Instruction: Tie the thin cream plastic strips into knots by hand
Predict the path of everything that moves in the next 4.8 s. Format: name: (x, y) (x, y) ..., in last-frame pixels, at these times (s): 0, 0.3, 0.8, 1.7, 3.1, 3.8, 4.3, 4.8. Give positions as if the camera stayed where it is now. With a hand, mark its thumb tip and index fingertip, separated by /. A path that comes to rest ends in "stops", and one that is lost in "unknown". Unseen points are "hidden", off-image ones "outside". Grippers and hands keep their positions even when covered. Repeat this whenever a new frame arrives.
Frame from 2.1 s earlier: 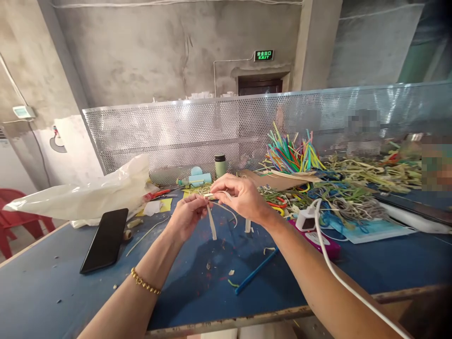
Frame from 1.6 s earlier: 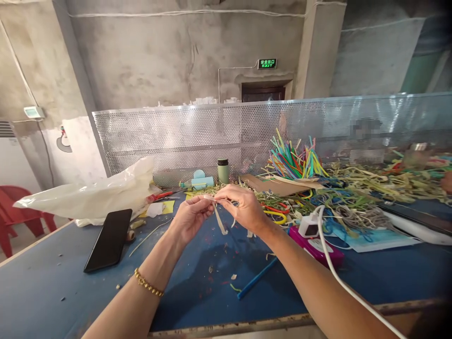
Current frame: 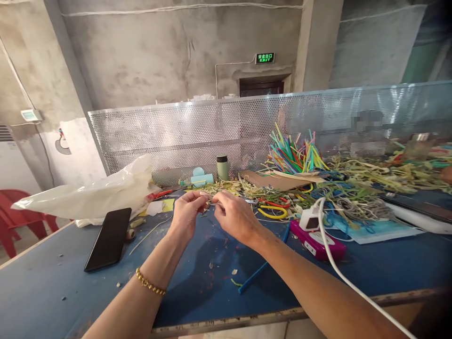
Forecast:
thin cream plastic strips: (210, 200) (213, 200) (214, 201) (212, 203) (221, 201) (219, 203) (221, 203) (214, 206)
left hand: (211, 197)/(207, 196) (214, 200)/(212, 201) (214, 198)/(211, 200) (211, 197)/(208, 198) (219, 200)/(219, 202) (217, 198)/(216, 205) (220, 202)/(216, 207) (214, 202)/(212, 204)
right hand: (219, 205)/(214, 205) (217, 200)/(217, 204) (216, 201)/(218, 203) (214, 205)/(214, 206) (216, 193)/(220, 197) (216, 199)/(218, 201) (217, 197)/(221, 202) (212, 201)/(215, 211)

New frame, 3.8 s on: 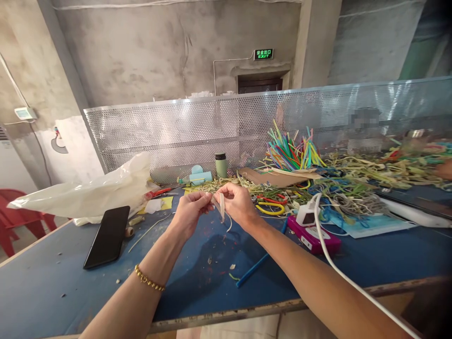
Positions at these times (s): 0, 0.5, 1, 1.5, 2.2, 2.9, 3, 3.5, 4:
left hand: (216, 195)/(214, 202) (219, 199)/(215, 204) (212, 199)/(210, 201) (210, 199)/(206, 200) stops
right hand: (214, 196)/(217, 198) (215, 194)/(220, 199) (210, 198)/(213, 208) (212, 202)/(216, 210) (213, 205)/(216, 209) (213, 208)/(214, 213) (214, 207)/(215, 212) (211, 204)/(217, 208) (208, 202)/(210, 195)

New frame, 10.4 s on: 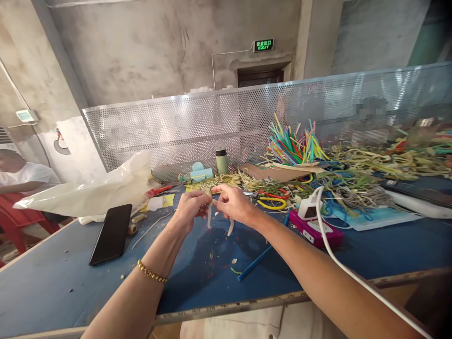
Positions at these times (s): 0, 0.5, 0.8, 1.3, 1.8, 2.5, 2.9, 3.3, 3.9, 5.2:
left hand: (213, 200)/(211, 203) (209, 199)/(205, 203) (211, 200)/(207, 203) (213, 201)/(210, 203) (220, 202)/(216, 205) (218, 197)/(213, 203) (219, 198)/(215, 204) (221, 201)/(216, 202) (218, 202)/(216, 194) (218, 198)/(214, 205)
right hand: (215, 204)/(211, 196) (216, 201)/(214, 200) (217, 203)/(215, 203) (215, 203)/(216, 205) (217, 202)/(218, 203) (219, 191)/(219, 193) (215, 195)/(216, 191) (216, 195)/(217, 190) (219, 190)/(219, 180) (214, 192)/(215, 196)

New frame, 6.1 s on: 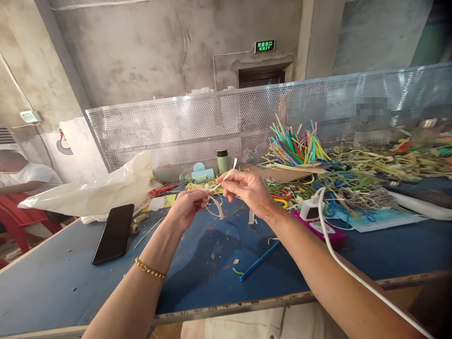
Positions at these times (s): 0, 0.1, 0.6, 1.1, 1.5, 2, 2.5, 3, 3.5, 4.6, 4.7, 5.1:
right hand: (222, 184)/(218, 185) (222, 182)/(218, 184) (219, 184)/(220, 184) (220, 185)/(220, 193) (218, 193)/(216, 196) (221, 199)/(219, 200) (222, 198)/(222, 201) (222, 199)/(217, 202) (221, 200)/(215, 201) (219, 185)/(219, 189) (219, 187)/(221, 193) (220, 188)/(222, 196)

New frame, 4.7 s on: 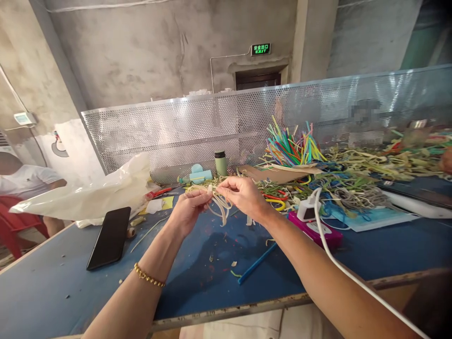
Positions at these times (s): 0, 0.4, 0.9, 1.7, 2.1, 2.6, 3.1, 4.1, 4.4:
thin cream plastic strips: (215, 195) (215, 196) (217, 202) (218, 203) (220, 208) (219, 202) (225, 212) (218, 200) (219, 199)
left hand: (214, 194)/(212, 200) (216, 195)/(212, 203) (219, 202)/(214, 209) (219, 204)/(208, 212) (220, 211)/(209, 217) (219, 203)/(214, 211) (228, 218)/(223, 225) (220, 201)/(217, 208) (220, 200)/(217, 207)
right hand: (216, 188)/(218, 194) (217, 190)/(220, 197) (215, 193)/(214, 199) (215, 194)/(215, 195) (213, 195)/(214, 197) (216, 191)/(217, 193) (219, 184)/(221, 186) (218, 188)/(221, 199) (219, 197)/(222, 199)

